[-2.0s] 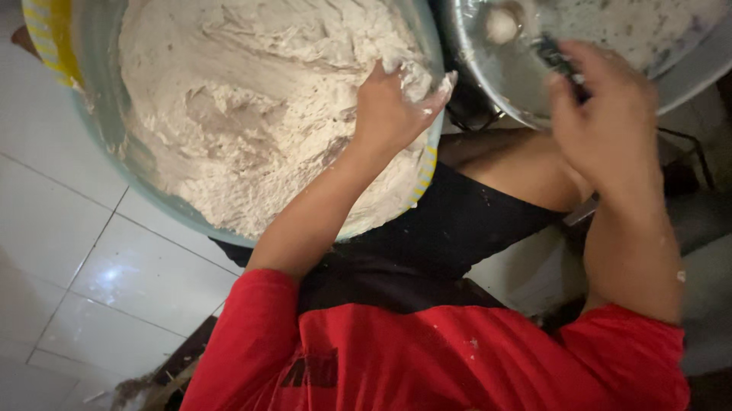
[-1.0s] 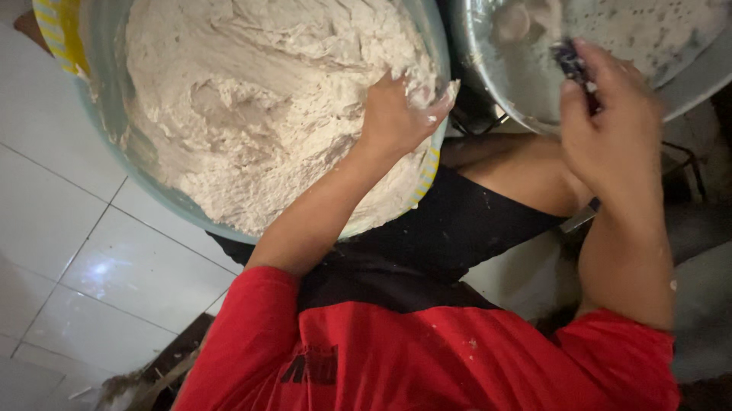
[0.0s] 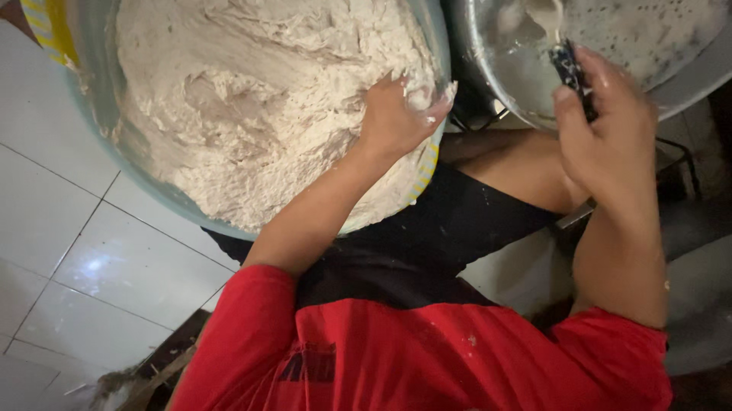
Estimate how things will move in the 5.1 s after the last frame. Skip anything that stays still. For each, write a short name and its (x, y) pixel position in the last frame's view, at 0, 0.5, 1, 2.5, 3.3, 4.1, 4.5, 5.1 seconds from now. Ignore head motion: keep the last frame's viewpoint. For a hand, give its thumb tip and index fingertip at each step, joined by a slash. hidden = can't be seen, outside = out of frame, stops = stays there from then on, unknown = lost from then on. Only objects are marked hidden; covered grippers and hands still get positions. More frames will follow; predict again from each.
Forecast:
small white scoop spoon with black handle: (558, 48) (458, 110) (538, 30) (455, 120) (548, 62) (535, 29) (590, 2) (464, 115)
left hand: (451, 99)/(424, 89) (433, 99)/(418, 79) (434, 78)/(408, 74) (450, 109)/(436, 92) (439, 100)/(423, 87) (396, 115)/(351, 91) (441, 91)/(426, 73) (450, 102)/(434, 84)
right hand: (556, 95)/(561, 56) (483, 145)/(471, 113) (554, 73)/(563, 24) (483, 155)/(473, 120) (544, 110)/(547, 72) (540, 82)/(548, 42) (584, 51)/(598, 18) (493, 152)/(485, 117)

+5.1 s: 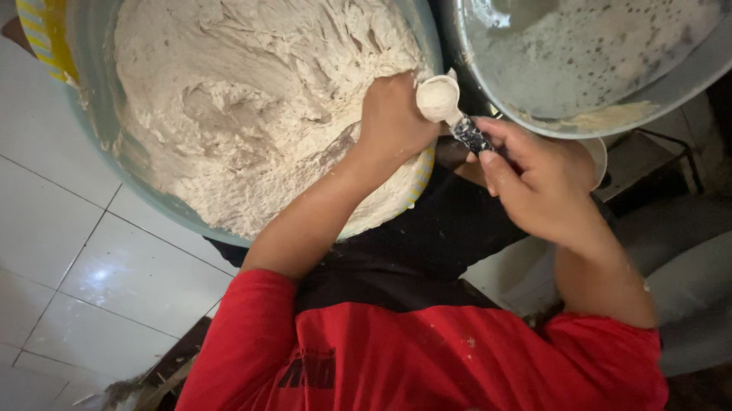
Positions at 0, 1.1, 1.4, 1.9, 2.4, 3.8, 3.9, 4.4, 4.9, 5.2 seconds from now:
small white scoop spoon with black handle: (456, 120) (505, 76) (535, 57) (473, 104) (494, 96) (471, 109) (464, 109) (523, 67) (452, 119) (503, 91)
left hand: (443, 107)/(427, 90) (447, 105)/(403, 88) (445, 98)/(421, 84) (443, 107)/(417, 88) (443, 104)/(428, 93) (441, 104)/(421, 82) (443, 104)/(431, 86) (437, 93)/(405, 74) (442, 108)/(433, 92) (441, 101)/(397, 91)
right hand: (486, 156)/(476, 122) (524, 118)/(518, 83) (541, 104)/(540, 64) (503, 139)/(493, 102) (517, 134)/(514, 92) (497, 139)/(495, 106) (485, 145)/(482, 109) (539, 100)/(543, 60) (475, 151)/(467, 109) (516, 130)/(518, 85)

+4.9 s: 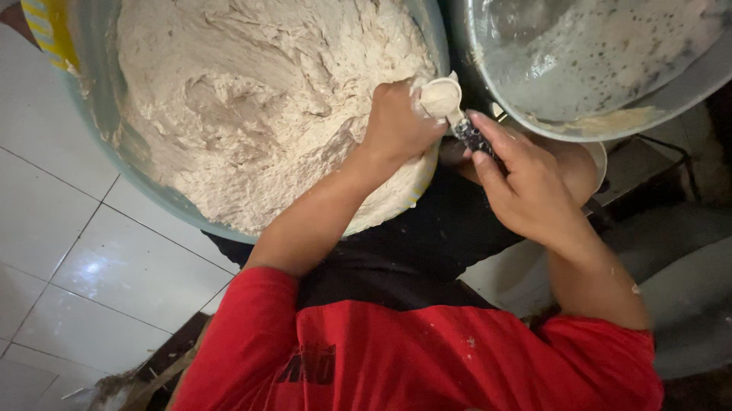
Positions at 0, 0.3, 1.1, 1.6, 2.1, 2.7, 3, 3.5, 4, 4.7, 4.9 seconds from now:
small white scoop spoon with black handle: (460, 121) (512, 95) (468, 123) (524, 99) (494, 109) (466, 127) (447, 134) (558, 11) (499, 107) (549, 67) (528, 85)
left hand: (449, 110)/(440, 94) (448, 102)/(403, 91) (446, 116)/(422, 93) (448, 106)/(435, 94) (451, 117)/(422, 97) (449, 117)/(441, 110) (408, 116)/(369, 83) (330, 86)/(286, 83) (448, 101)/(433, 80) (447, 97)/(422, 83) (448, 96)/(433, 84)
right hand: (482, 154)/(476, 112) (523, 134)/(527, 89) (493, 157)/(483, 116) (531, 133)/(533, 93) (511, 151)/(511, 105) (485, 161)/(485, 122) (473, 163)/(457, 131) (561, 60)/(585, 12) (524, 138)/(524, 108) (558, 100)/(566, 58) (536, 122)/(537, 84)

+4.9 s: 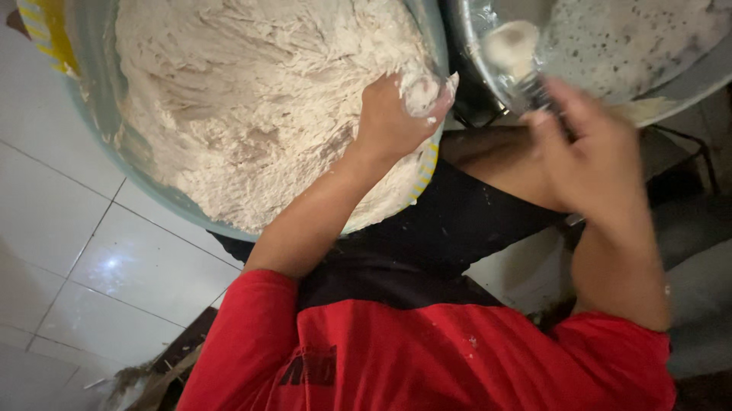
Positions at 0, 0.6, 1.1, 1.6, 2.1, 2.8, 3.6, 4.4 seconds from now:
small white scoop spoon with black handle: (528, 82) (513, 92) (478, 113) (543, 72) (470, 118) (553, 15) (466, 124) (480, 113)
left hand: (447, 94)/(431, 82) (446, 101)/(410, 88) (456, 104)/(436, 89) (457, 112)/(423, 95) (455, 108)/(439, 94) (447, 111)/(422, 86) (455, 104)/(440, 92) (459, 104)/(440, 90)
right hand: (536, 120)/(538, 81) (526, 134)/(527, 87) (498, 148)/(501, 106) (544, 121)/(556, 73) (489, 155)/(488, 114) (551, 55)/(572, 4) (489, 158)/(485, 121) (504, 148)/(505, 109)

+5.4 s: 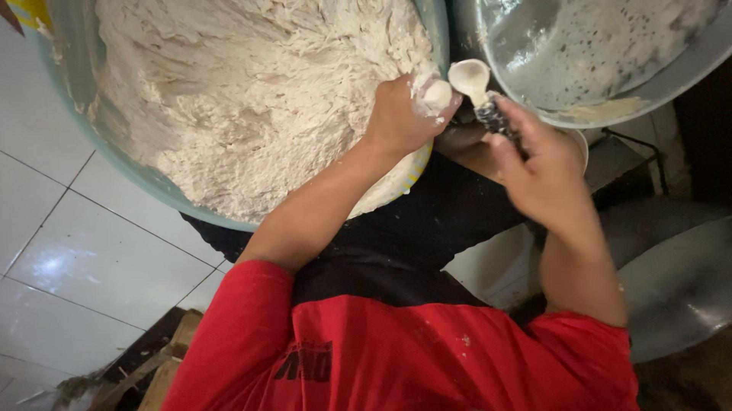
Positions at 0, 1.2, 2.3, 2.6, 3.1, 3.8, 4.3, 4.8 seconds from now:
small white scoop spoon with black handle: (483, 105) (458, 124) (587, 25) (484, 87) (532, 65) (467, 103) (568, 49) (467, 109)
left hand: (456, 98)/(441, 86) (447, 109)/(438, 100) (445, 61)/(430, 54) (459, 81)/(442, 67) (449, 75)/(414, 52) (451, 91)/(437, 67) (453, 77)/(440, 69) (445, 95)/(435, 73)
right hand: (499, 142)/(506, 102) (473, 156)/(469, 120) (570, 68)/(585, 37) (501, 127)/(500, 91) (541, 104)/(546, 67) (487, 135)/(478, 104) (559, 91)/(567, 57) (486, 139)/(474, 106)

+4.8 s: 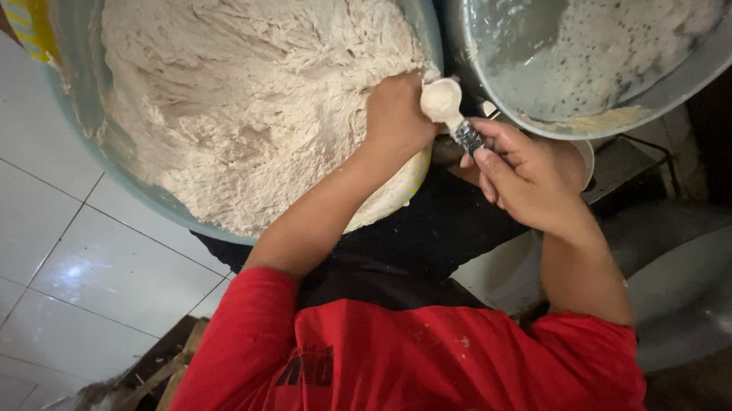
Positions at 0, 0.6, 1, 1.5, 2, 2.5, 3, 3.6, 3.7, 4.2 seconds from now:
small white scoop spoon with black handle: (459, 126) (540, 77) (450, 119) (557, 15) (497, 99) (508, 95) (486, 103) (538, 76) (559, 65) (459, 121)
left hand: (439, 109)/(427, 88) (445, 96)/(432, 89) (429, 100)/(416, 83) (395, 1)/outside (451, 90)/(431, 86) (444, 91)/(399, 69) (454, 97)/(437, 87) (448, 96)/(417, 79) (445, 90)/(426, 77) (447, 107)/(433, 87)
right hand: (479, 155)/(466, 121) (536, 121)/(540, 82) (471, 148)/(458, 117) (560, 62)/(579, 21) (514, 129)/(513, 95) (522, 129)/(516, 96) (503, 139)/(502, 103) (542, 119)/(552, 68) (556, 108)/(571, 53) (478, 156)/(469, 112)

